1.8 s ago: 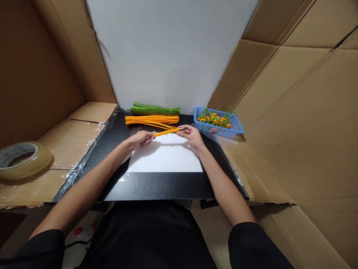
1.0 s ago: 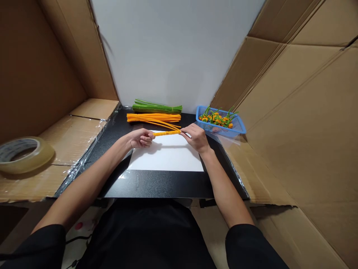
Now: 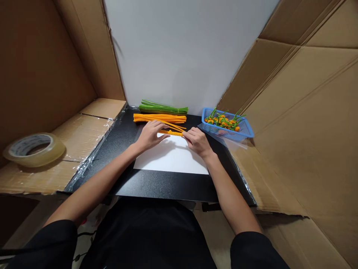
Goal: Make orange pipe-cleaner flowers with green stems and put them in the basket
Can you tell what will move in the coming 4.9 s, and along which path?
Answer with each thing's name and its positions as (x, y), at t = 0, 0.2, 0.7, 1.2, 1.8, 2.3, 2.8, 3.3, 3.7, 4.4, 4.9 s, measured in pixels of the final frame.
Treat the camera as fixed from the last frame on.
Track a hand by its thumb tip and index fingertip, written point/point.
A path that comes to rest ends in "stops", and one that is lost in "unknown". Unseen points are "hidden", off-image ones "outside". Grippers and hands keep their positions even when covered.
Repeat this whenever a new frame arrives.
coiled orange pipe cleaner: (172, 133) (173, 133) (173, 135) (173, 134) (174, 134) (173, 135) (173, 137) (172, 135) (173, 139) (170, 144) (171, 145)
left hand: (170, 135)/(168, 129) (170, 134)/(170, 133) (168, 136)/(169, 136) (169, 136)/(169, 134) (169, 135)/(168, 135) (169, 135)/(167, 138) (168, 136)/(167, 138) (160, 135)/(157, 136) (162, 140)/(159, 140) (166, 145)/(163, 146) (166, 146)/(163, 147)
right hand: (182, 136)/(182, 137) (181, 136)/(181, 138) (180, 138)/(178, 139) (181, 137)/(178, 137) (181, 136)/(179, 135) (180, 138)/(178, 137) (180, 138)/(179, 139) (184, 137)/(184, 137) (182, 140)/(181, 142) (172, 147)/(174, 151) (172, 146)/(173, 150)

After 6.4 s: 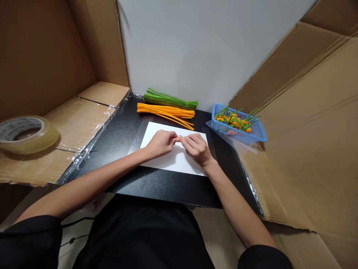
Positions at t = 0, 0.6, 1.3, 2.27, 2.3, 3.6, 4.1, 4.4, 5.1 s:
coiled orange pipe cleaner: (179, 139) (178, 138) (177, 141) (178, 140) (178, 140) (180, 134) (179, 135) (181, 136) (169, 131)
left hand: (177, 139)/(176, 143) (180, 139)/(176, 144) (174, 142)/(175, 142) (177, 139)/(174, 143) (177, 139)/(174, 143) (177, 133)/(175, 134) (173, 134)/(174, 135) (181, 140)/(179, 137) (156, 120)/(154, 122)
right hand: (182, 142)/(177, 139) (181, 141)/(178, 141) (179, 142)/(178, 143) (180, 141)/(180, 142) (180, 141)/(179, 141) (186, 138)/(183, 136) (184, 137)/(183, 136) (182, 134)/(180, 139) (218, 134)/(221, 146)

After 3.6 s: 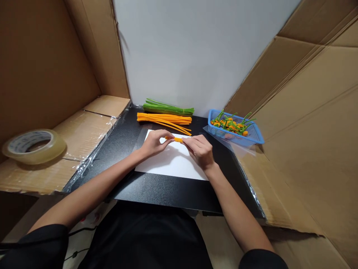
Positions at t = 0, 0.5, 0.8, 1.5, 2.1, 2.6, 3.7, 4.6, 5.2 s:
coiled orange pipe cleaner: (177, 140) (176, 141) (178, 142) (168, 138) (161, 135) (153, 137) (153, 137) (158, 134) (159, 136)
thin wooden stick: hidden hidden hidden (203, 139) hidden hidden hidden hidden (218, 154)
green pipe cleaner: hidden hidden hidden hidden hidden hidden (140, 100) (190, 137) (199, 155)
left hand: (174, 139)/(173, 140) (171, 140)/(172, 141) (179, 146)/(177, 143) (154, 128)/(153, 130) (161, 134)/(161, 132) (166, 113)/(167, 111) (146, 100)/(147, 103) (166, 135)/(164, 129) (161, 136)/(162, 135)
right hand: (183, 143)/(180, 141) (181, 143)/(180, 142) (179, 140)/(178, 145) (213, 139)/(218, 149) (206, 135)/(209, 137) (186, 112)/(187, 110) (191, 111)/(189, 107) (185, 101)/(178, 107) (177, 140)/(175, 142)

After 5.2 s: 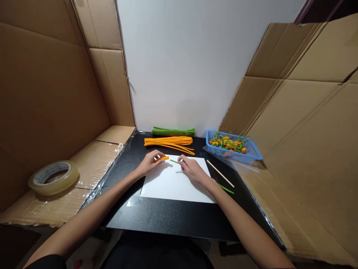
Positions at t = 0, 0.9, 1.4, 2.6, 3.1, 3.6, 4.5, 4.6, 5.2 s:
coiled orange pipe cleaner: (162, 158) (165, 160) (168, 164) (168, 166) (171, 167) (171, 167) (169, 160) (170, 159) (172, 161)
green pipe cleaner: (201, 176) (203, 166) (200, 168) (193, 169) (192, 171) (188, 170) (184, 162) (184, 162) (186, 168)
left hand: (165, 159)/(165, 157) (169, 161)/(169, 159) (172, 163)/(172, 162) (172, 168)/(172, 166) (169, 168)/(172, 168) (169, 168)/(172, 168) (164, 163)/(164, 160) (162, 161)/(163, 157) (163, 155)/(162, 156)
right hand: (180, 162)/(178, 164) (184, 157)/(183, 159) (180, 161)/(178, 163) (179, 167)/(177, 169) (178, 168)/(177, 170) (178, 169)/(176, 170) (185, 163)/(184, 168) (186, 163)/(185, 169) (184, 164)/(183, 163)

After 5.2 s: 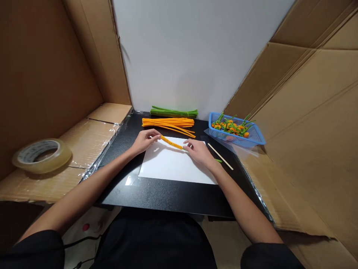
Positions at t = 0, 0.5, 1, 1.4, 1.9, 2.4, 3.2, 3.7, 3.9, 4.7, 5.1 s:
coiled orange pipe cleaner: (171, 143) (179, 149) (178, 147) (158, 133) (163, 145) (166, 158) (161, 161) (166, 149) stops
green pipe cleaner: (186, 150) (197, 160) (186, 153) (171, 140) (175, 150) (174, 166) (173, 167) (174, 158) stops
left hand: (162, 136)/(161, 138) (172, 143)/(169, 145) (171, 143)/(169, 143) (150, 123)/(148, 128) (161, 131)/(161, 134) (170, 140)/(171, 144) (175, 145)/(172, 152) (173, 145)/(169, 141) (173, 144)/(170, 142) (172, 146)/(173, 143) (172, 146)/(173, 143)
right hand: (184, 146)/(182, 145) (173, 148)/(172, 149) (173, 148)/(173, 147) (179, 149)/(179, 145) (189, 136)/(188, 135) (178, 145)/(176, 140) (176, 151)/(172, 152) (183, 144)/(178, 143) stops

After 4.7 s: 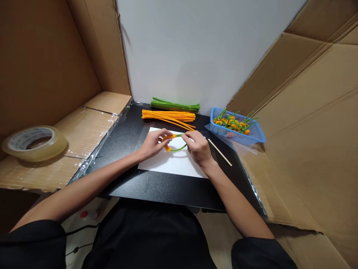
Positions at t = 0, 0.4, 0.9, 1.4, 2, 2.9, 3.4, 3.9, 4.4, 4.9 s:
coiled orange pipe cleaner: (167, 143) (167, 143) (167, 144) (167, 141) (167, 144) (169, 139) (170, 137) stops

